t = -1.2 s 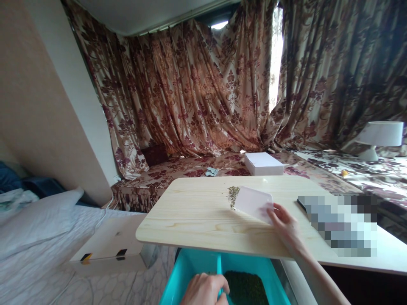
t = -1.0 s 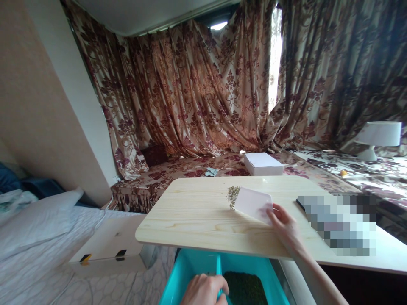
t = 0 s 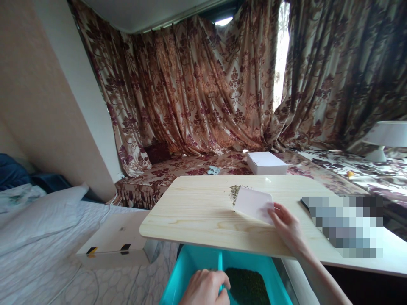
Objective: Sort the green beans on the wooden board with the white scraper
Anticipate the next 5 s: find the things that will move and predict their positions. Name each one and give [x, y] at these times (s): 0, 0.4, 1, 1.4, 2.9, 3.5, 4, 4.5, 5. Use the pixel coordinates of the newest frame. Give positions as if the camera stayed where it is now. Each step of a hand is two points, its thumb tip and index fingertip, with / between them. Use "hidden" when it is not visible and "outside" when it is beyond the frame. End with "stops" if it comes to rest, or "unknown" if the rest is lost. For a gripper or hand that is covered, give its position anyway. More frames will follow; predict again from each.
white plastic scraper: [254, 204] [253, 206] [246, 212] [248, 225] [251, 215] [260, 194] [254, 199] [250, 198] [248, 200]
left hand: [221, 292]/[229, 286] [221, 293]/[230, 288] [216, 286]/[225, 282] [212, 286]/[222, 281] [215, 289]/[224, 283] stops
right hand: [267, 207]/[267, 205] [266, 207]/[266, 205] [260, 214]/[257, 212] [261, 216]/[257, 216] [264, 211]/[261, 211] [268, 200]/[271, 198] [262, 201]/[265, 199] [258, 201]/[260, 199] [257, 203]/[258, 200]

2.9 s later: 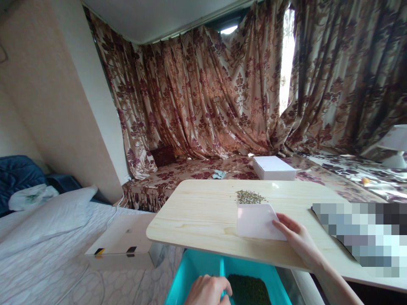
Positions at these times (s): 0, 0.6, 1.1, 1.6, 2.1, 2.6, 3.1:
white plastic scraper: [258, 221] [267, 199] [261, 205] [257, 204] [255, 206] [254, 208] [257, 211]
small pile of green beans: [249, 197] [243, 199] [241, 199] [239, 198] [237, 197] [242, 193] [243, 194]
right hand: [272, 218]/[269, 218] [276, 206]/[279, 205] [270, 208]/[273, 205] [266, 207]/[267, 205] [265, 209]/[265, 206] [264, 211]/[264, 208] [267, 215]/[268, 211]

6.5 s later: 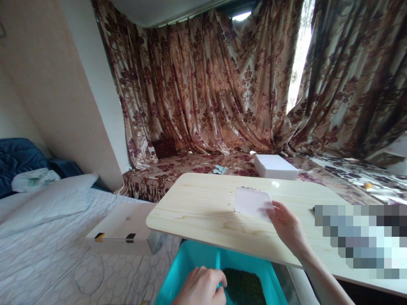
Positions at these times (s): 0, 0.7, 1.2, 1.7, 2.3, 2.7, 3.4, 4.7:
white plastic scraper: hidden [258, 205] [254, 208] [248, 218] [258, 201] [253, 205] [241, 219] hidden
teal two-compartment plastic bin: [219, 278] [218, 279] [218, 281] [214, 275] [215, 273] [214, 276] [208, 278] [209, 276]
small pile of green beans: hidden [242, 190] [249, 190] [250, 195] [239, 192] [252, 189] [253, 195] [253, 195]
left hand: [218, 288]/[226, 283] [216, 287]/[225, 283] [215, 286]/[224, 283] [210, 283]/[219, 279] [211, 284]/[220, 281] [210, 284]/[219, 280] [204, 276]/[213, 275] [205, 279]/[215, 276]

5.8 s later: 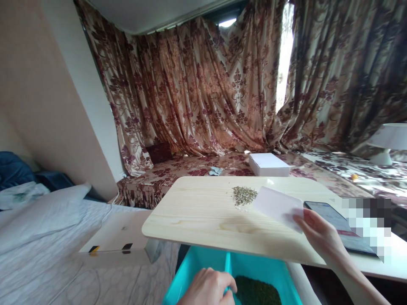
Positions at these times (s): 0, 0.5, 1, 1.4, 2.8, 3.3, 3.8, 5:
white plastic scraper: [279, 208] [271, 209] [265, 208] [262, 224] [260, 222] [261, 205] [257, 206] [248, 205]
teal two-compartment plastic bin: [230, 280] [236, 284] [260, 292] [260, 287] [251, 289] [227, 287] [251, 287] [253, 281]
left hand: [224, 293]/[234, 290] [233, 300]/[241, 297] outside outside outside [229, 291]/[233, 294] outside/[252, 304] outside
right hand: [290, 216]/[293, 212] [284, 215]/[284, 213] [279, 213]/[279, 212] [274, 227]/[276, 228] [274, 228]/[277, 230] [271, 210]/[271, 207] [269, 211]/[269, 211] [259, 209]/[262, 213]

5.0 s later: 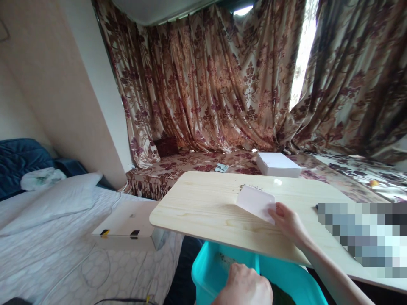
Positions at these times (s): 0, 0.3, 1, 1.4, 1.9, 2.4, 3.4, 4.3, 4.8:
white plastic scraper: [256, 203] [242, 222] [279, 198] [274, 200] [272, 199] [275, 202] [268, 203] [269, 203] [275, 206]
teal two-compartment plastic bin: [258, 279] [257, 278] [224, 277] [225, 279] [223, 274] [225, 276] [225, 283] [226, 285] [227, 286]
small pile of green beans: [250, 186] [250, 186] [250, 186] [256, 193] [255, 192] [255, 193] [250, 194] stops
left hand: [260, 304]/outside [263, 303]/[265, 304] [221, 279]/[229, 280] [222, 280]/[229, 280] [221, 281]/[229, 279] [221, 279]/[229, 279] [224, 280]/[231, 281] stops
right hand: [267, 209]/[270, 213] [255, 226]/[257, 231] [292, 206]/[291, 203] [288, 207]/[286, 204] [286, 206]/[284, 204] [290, 208]/[287, 206] [281, 208]/[280, 205] [282, 207]/[281, 205] [290, 213]/[289, 211]

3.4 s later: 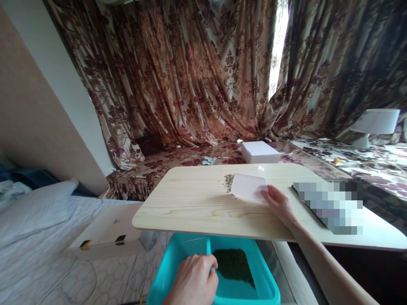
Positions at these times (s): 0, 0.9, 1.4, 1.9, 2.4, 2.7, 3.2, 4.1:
white plastic scraper: [249, 188] [251, 188] [256, 191] [253, 192] [257, 194] [258, 199] [249, 220] [249, 193]
right hand: [261, 191]/[260, 189] [261, 191]/[261, 189] [269, 195]/[267, 194] [267, 196]/[265, 194] [272, 198]/[270, 195] [273, 204]/[272, 203] [264, 215]/[263, 217] [260, 197]/[259, 196]

